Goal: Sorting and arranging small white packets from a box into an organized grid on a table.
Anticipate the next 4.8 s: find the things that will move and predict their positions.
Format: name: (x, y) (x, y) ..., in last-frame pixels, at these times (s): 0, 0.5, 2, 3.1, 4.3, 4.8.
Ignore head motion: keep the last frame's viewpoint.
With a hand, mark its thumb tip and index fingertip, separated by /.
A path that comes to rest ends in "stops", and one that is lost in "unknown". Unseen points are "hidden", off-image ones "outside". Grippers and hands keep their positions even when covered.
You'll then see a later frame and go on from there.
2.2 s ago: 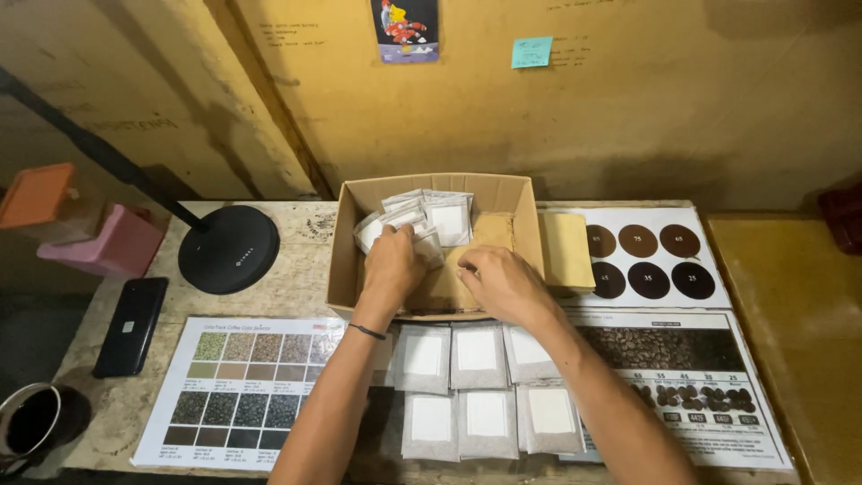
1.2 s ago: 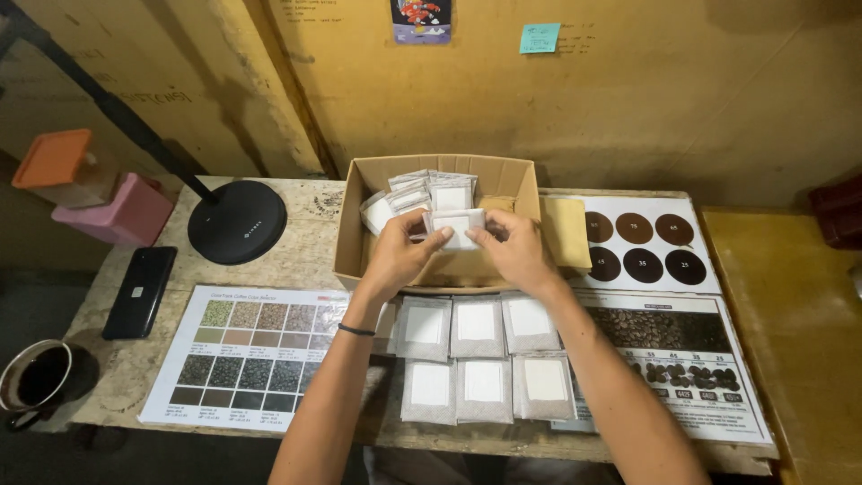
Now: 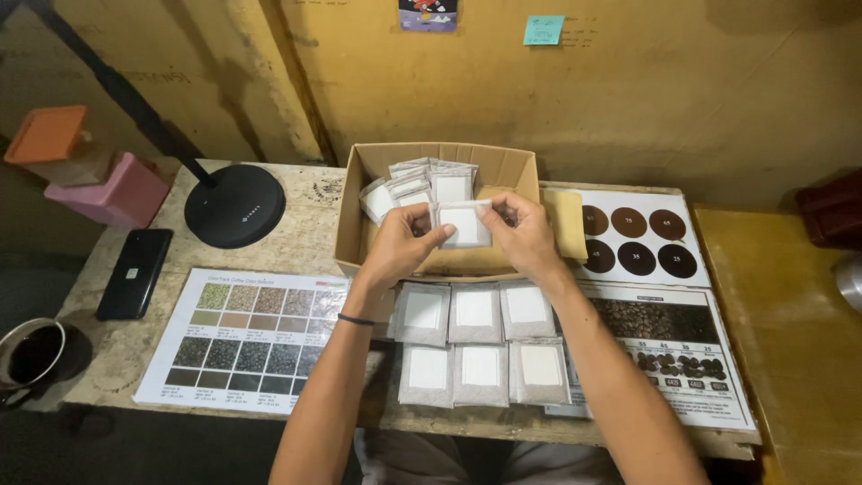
small white packet: (463, 225) (480, 244) (481, 365) (480, 379) stops
small white packet: (451, 186) (451, 186) (451, 186) (450, 191) (465, 196) (461, 207)
left hand: (453, 228)/(445, 233) (456, 254)/(444, 247) (481, 409)/(476, 392) (432, 204)/(425, 193) (452, 195)/(449, 186) (457, 195)/(445, 210)
right hand: (478, 207)/(481, 212) (474, 262)/(489, 256) (492, 404)/(490, 399) (465, 206)/(467, 197) (474, 200)/(486, 172) (472, 201)/(480, 171)

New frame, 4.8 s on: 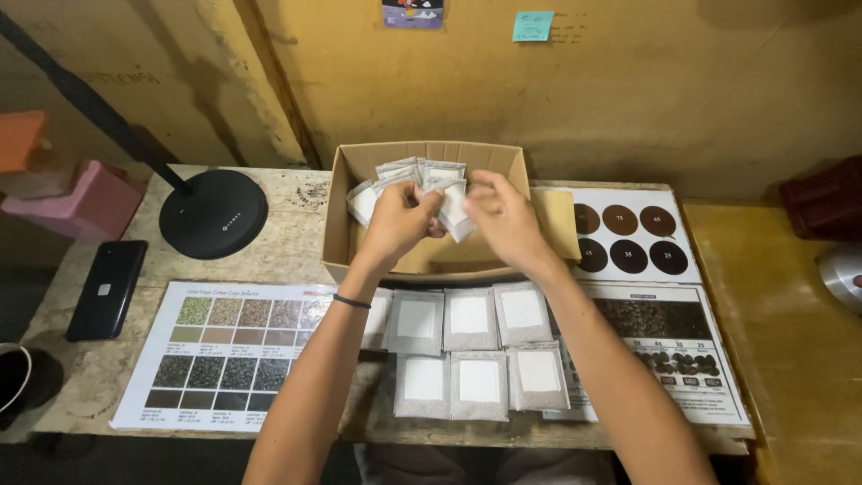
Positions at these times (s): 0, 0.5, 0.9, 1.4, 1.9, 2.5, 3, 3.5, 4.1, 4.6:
small white packet: (454, 210) (465, 219) (458, 256) (449, 287) (392, 359) (368, 383) (369, 380) (368, 372) (374, 375) (374, 375)
left hand: (450, 199)/(439, 214) (442, 201)/(438, 220) (442, 257)/(433, 259) (441, 293)/(434, 284) (376, 360)/(373, 351) (352, 388)/(344, 378) (378, 415)/(370, 389) (371, 401)/(373, 387) (420, 237)/(409, 227) (413, 238)/(401, 192)
right hand: (467, 206)/(474, 174) (482, 225)/(477, 217) (482, 251)/(480, 250) (463, 291)/(467, 280) (413, 375)/(416, 361) (404, 373)/(398, 367) (418, 362)/(418, 358) (423, 356)/(421, 351) (465, 259)/(469, 258) (466, 262)/(466, 245)

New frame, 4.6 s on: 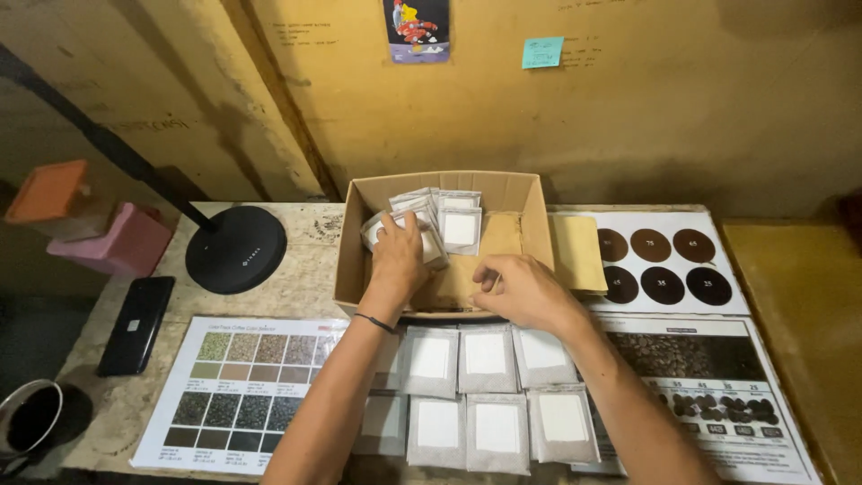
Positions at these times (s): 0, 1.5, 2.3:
small white packet: (426, 244) (462, 254) (467, 250)
left hand: (425, 274)/(411, 229) (456, 260)/(453, 252) (453, 264)/(444, 248)
right hand: (477, 303)/(478, 284) (469, 250)/(473, 244) (484, 242)/(487, 241)

